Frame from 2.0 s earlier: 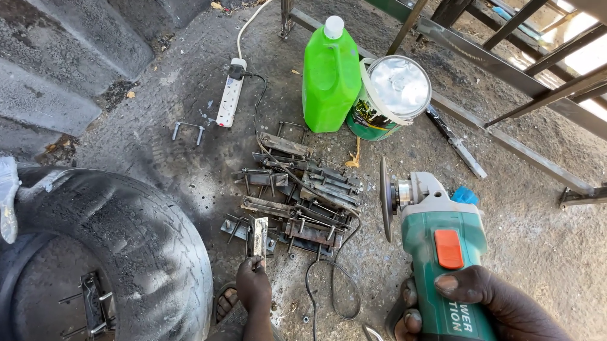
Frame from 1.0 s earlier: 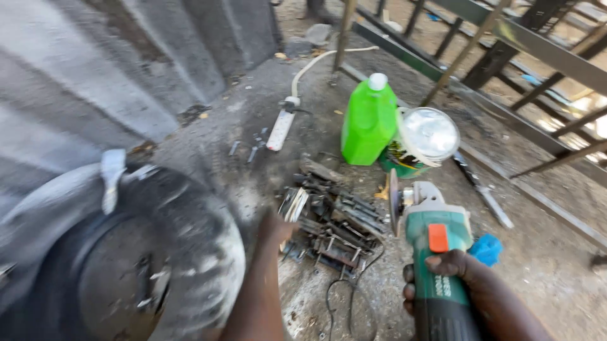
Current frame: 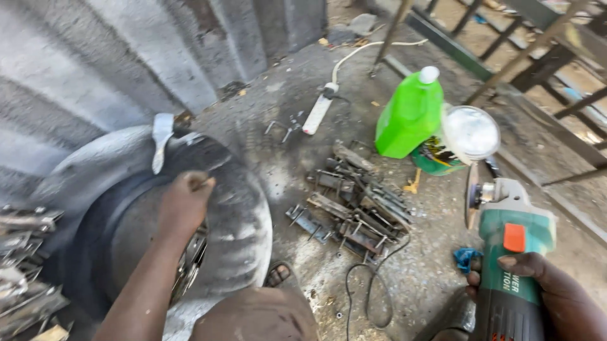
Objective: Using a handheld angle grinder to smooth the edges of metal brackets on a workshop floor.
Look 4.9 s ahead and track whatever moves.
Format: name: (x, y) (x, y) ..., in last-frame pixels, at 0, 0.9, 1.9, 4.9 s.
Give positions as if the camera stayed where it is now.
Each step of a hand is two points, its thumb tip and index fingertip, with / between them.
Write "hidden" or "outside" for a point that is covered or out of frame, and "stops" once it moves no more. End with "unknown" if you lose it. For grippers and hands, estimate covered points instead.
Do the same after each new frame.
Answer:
green angle grinder: (512, 235) hidden (517, 245) (412, 229)
metal bracket with bolts: (361, 238) (362, 248) (354, 200) (393, 173)
left hand: (214, 184)/(208, 184) (360, 242)/(360, 252) (360, 198)/(360, 187) (399, 134)/(411, 145)

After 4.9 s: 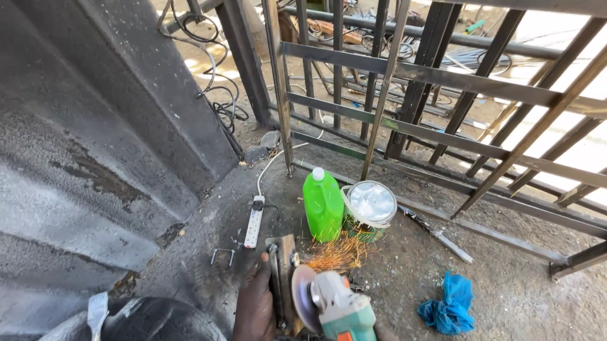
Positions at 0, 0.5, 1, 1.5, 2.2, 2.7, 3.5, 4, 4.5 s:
green angle grinder: (341, 311) (352, 305) (349, 310) (357, 302) (366, 288) (349, 309) (345, 305) (344, 299) (347, 306)
metal bracket with bolts: (284, 282) (291, 289) (287, 288) (293, 266) (302, 274) (286, 283) (289, 299) stops
left hand: (267, 256)/(284, 257) (273, 256)/(289, 266) (272, 258)/(287, 270) (285, 255)/(291, 253) (293, 262)/(290, 255) (277, 252)/(286, 253) (278, 269)/(289, 286) (276, 277)/(287, 280) (269, 279)/(281, 280)
right hand: (337, 301)/(346, 298) (366, 333)/(359, 319) (356, 340)/(355, 314) (359, 333)/(359, 313) (362, 332)/(362, 308) outside/(359, 306) outside/(351, 295) outside/(349, 298) outside/(347, 315)

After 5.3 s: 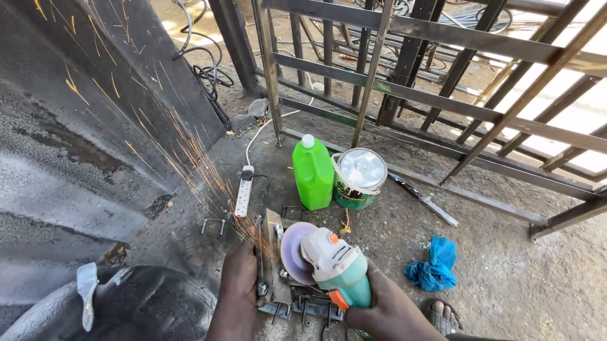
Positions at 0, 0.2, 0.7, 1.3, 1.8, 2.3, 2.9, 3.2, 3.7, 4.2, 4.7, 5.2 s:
green angle grinder: (340, 269) (335, 277) (326, 311) (329, 314) (330, 309) (332, 298) (333, 289) (337, 276) (362, 230) (359, 240) (371, 227) (369, 228)
metal bracket with bolts: (272, 260) (265, 250) (243, 240) (241, 246) (246, 245) (246, 242) (238, 240) (234, 241) (297, 274) (302, 290) (288, 277) (295, 277)
left hand: (255, 229)/(265, 233) (247, 225)/(264, 236) (216, 217)/(235, 223) (215, 218)/(230, 220) (220, 218)/(229, 217) (221, 215)/(237, 218) (206, 220)/(219, 221) (205, 219)/(219, 222) (288, 230)/(304, 246) (304, 243)/(319, 259) (283, 232)/(299, 249) (289, 232)/(304, 241)
right hand: (346, 317)/(340, 267) (345, 326)/(335, 278) outside/(321, 294) outside/(318, 304) outside/(328, 302) outside/(329, 304) (350, 336)/(333, 285) (348, 327)/(341, 274) (367, 279)/(368, 244) (367, 285)/(369, 247) (375, 273)/(374, 237) (371, 277)/(374, 237)

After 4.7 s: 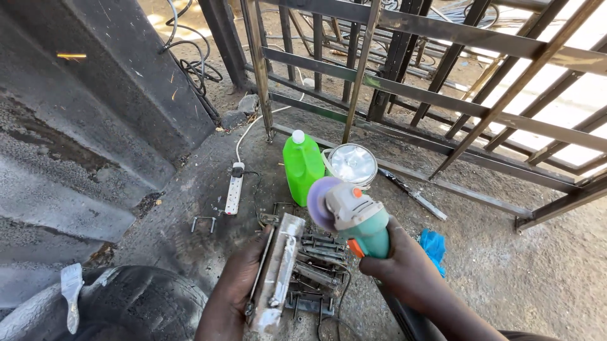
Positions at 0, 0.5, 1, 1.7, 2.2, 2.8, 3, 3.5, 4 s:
green angle grinder: (359, 221) (358, 222) (360, 227) (360, 218) (345, 234) (376, 207) (375, 207) (362, 215) (351, 233)
metal bracket with bolts: (277, 273) (284, 272) (275, 253) (299, 253) (307, 255) (293, 253) (296, 257) (304, 237) (294, 232)
left hand: (272, 227)/(288, 244) (277, 227)/(293, 236) (257, 218)/(275, 233) (282, 226)/(286, 225) (269, 225)/(282, 225) (290, 246)/(287, 248) (296, 248)/(292, 257) (285, 233)/(287, 265) (277, 238)/(283, 255)
right hand: (363, 267)/(362, 231) (359, 271)/(362, 231) (359, 275)/(357, 241) (362, 264)/(370, 236) (356, 276)/(372, 254) (370, 248)/(385, 229) (370, 249)/(383, 227) (364, 259)/(376, 229) (359, 275)/(378, 221)

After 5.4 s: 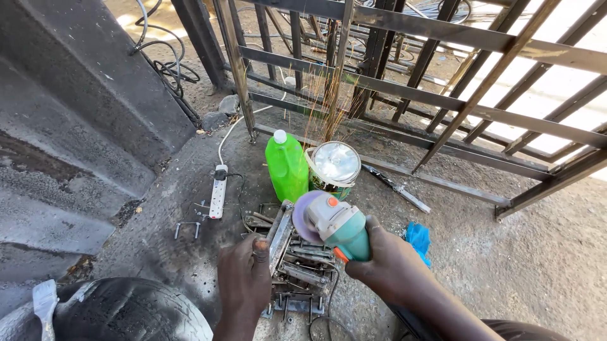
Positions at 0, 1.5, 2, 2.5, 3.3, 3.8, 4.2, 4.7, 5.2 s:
green angle grinder: (340, 225) (343, 211) (350, 205) (339, 210) (352, 203) (332, 232) (310, 257) stops
metal bracket with bolts: (279, 237) (285, 249) (280, 238) (288, 244) (280, 231) (217, 218) (193, 227) (215, 228) (212, 227)
left hand: (262, 246)/(263, 241) (269, 246)/(264, 237) (263, 240)/(263, 261) (282, 246)/(276, 263) (276, 238)/(270, 251) (225, 221)/(220, 218) (189, 219)/(177, 217) (213, 217)/(220, 223) (213, 219)/(213, 230)
right hand: (350, 268)/(367, 217) (350, 256)/(361, 226) (350, 254)/(362, 223) (347, 258)/(358, 230) (347, 245)/(362, 225) (325, 274)/(336, 234) (341, 242)/(325, 258) (341, 244)/(339, 266) (321, 299)/(340, 242)

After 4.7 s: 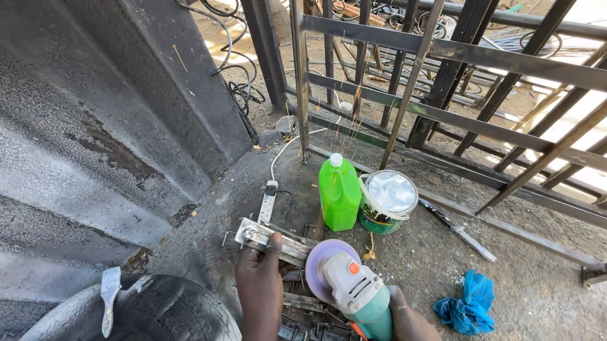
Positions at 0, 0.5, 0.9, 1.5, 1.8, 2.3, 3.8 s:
green angle grinder: (359, 293) (364, 292) (372, 283) (369, 288) (370, 287) (368, 297) (374, 289)
metal bracket with bolts: (276, 244) (274, 243) (289, 253) (289, 251) (294, 253) (275, 244) (278, 249)
left hand: (276, 233)/(280, 240) (277, 236)/(273, 246) (294, 238)/(294, 237) (292, 237)/(271, 240) (296, 239)/(295, 244) (273, 235)/(249, 238) (272, 235)/(273, 246)
right hand: (396, 282)/(389, 305) (372, 340)/(396, 280) (378, 331)/(396, 285) (383, 340)/(394, 286) (381, 338)/(393, 289) outside/(386, 308) outside/(398, 298)

